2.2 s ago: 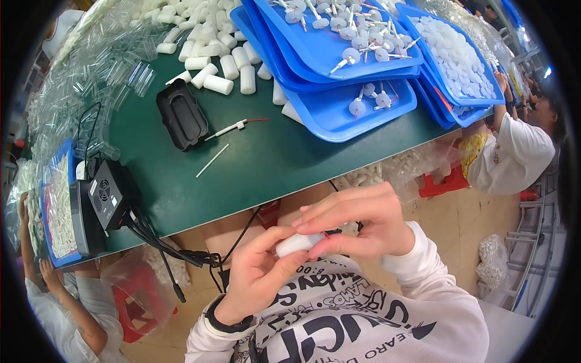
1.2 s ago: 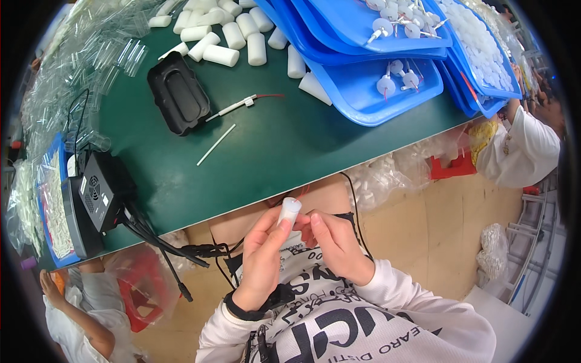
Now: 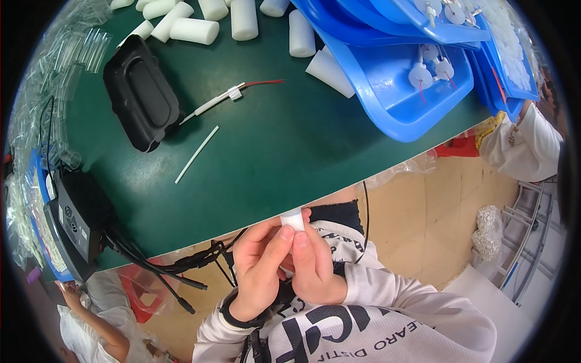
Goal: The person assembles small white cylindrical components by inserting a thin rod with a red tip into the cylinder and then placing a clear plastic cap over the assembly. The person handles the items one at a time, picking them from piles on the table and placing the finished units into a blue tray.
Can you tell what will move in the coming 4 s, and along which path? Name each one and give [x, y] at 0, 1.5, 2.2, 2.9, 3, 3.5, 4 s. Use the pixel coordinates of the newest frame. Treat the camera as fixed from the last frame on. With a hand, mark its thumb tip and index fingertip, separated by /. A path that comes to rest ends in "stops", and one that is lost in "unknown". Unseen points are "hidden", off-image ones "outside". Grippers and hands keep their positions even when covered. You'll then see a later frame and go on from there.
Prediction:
white cylinder assembly in clear sleeve: [292, 221] [305, 266] [333, 276] hidden hidden hidden hidden
left hand: [284, 229]/[295, 211] [315, 269]/[281, 256] [310, 278]/[293, 279] [377, 283]/[391, 209] [374, 283]/[379, 206] [117, 44]/[105, 51] outside
right hand: [293, 237]/[273, 219] [348, 277]/[354, 235] [347, 291]/[388, 217] [395, 128]/[392, 123] [373, 123]/[374, 119] [395, 148]/[400, 140] [499, 88]/[502, 77]

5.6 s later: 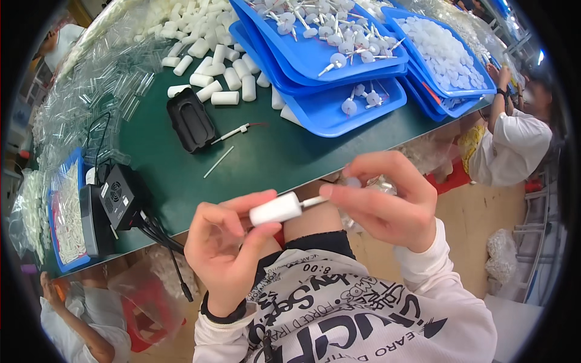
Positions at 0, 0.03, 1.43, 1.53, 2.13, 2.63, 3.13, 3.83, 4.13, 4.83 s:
white cylinder: [276, 210] [280, 214] [320, 212] [311, 214] [305, 221] [312, 222] [302, 237] [299, 246] stops
thin rod with red wire and translucent cap: [325, 198] [324, 202] [344, 208] [339, 209] [341, 218] [331, 216] [308, 231] [319, 237] hidden hidden
clear plastic tube: [231, 236] [236, 239] [273, 229] [269, 233] [279, 233] [295, 227] [299, 238] [296, 248] stops
left hand: [269, 222]/[239, 227] [271, 223]/[241, 228] [284, 229]/[278, 204] [290, 233]/[276, 206] [299, 236]/[285, 216] [301, 237]/[291, 214] [299, 240]/[296, 220] [311, 259]/[309, 232] [313, 263]/[313, 234] [308, 253]/[324, 249]
right hand: [343, 198]/[334, 189] [342, 200]/[335, 189] [327, 219]/[322, 200] [316, 227]/[315, 210] [314, 229]/[315, 218] [333, 228]/[327, 202] [312, 238]/[305, 222] [321, 254]/[316, 227] [323, 260]/[316, 234] [324, 253]/[318, 241]

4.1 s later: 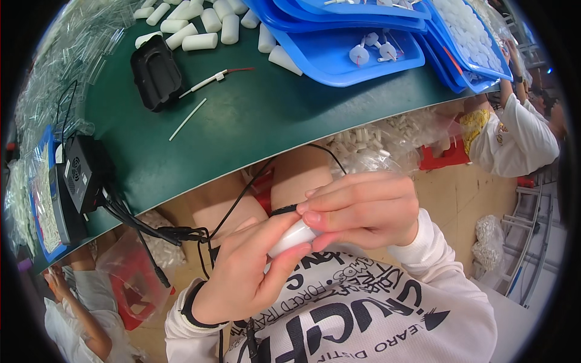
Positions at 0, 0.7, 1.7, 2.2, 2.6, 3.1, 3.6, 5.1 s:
white cylinder: [292, 237] [288, 231] [280, 194] [278, 196] [269, 177] [274, 234] [279, 240] hidden
thin rod with red wire and translucent cap: hidden hidden [270, 182] [270, 183] [265, 166] [297, 224] hidden hidden
clear plastic tube: [290, 239] [287, 232] [281, 195] [278, 198] [269, 179] [269, 237] [275, 244] hidden
left hand: [305, 250]/[306, 214] [300, 237]/[318, 230] [265, 187]/[284, 174] [262, 186]/[286, 177] [270, 184]/[279, 166] [285, 238]/[266, 215] [280, 240]/[270, 224] [285, 306]/[271, 252]
right hand: [318, 248]/[311, 217] [320, 239]/[313, 224] [274, 209]/[269, 205] [272, 211]/[268, 214] [285, 193]/[270, 215] [300, 246]/[288, 202] [291, 253]/[295, 206] [360, 137]/[365, 131]

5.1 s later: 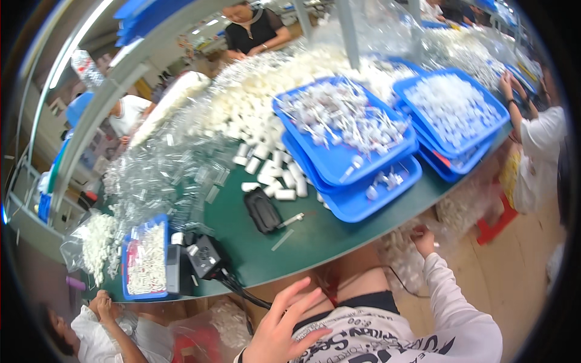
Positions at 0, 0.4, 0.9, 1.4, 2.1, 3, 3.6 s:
smartphone: hidden hidden hidden hidden hidden [114, 67] [146, 95]
left hand: [330, 332]/[324, 292] [153, 247]/[146, 216] [120, 59]/[109, 71] [121, 59]/[112, 67] [130, 53]/[126, 60] [115, 53]/[112, 78] [174, 111]/[142, 97]
right hand: [414, 237]/[418, 230] [423, 238]/[429, 231] [419, 260]/[424, 252] [421, 271]/[425, 264] [420, 280]/[424, 276] [415, 273]/[418, 268] [393, 274]/[389, 270]

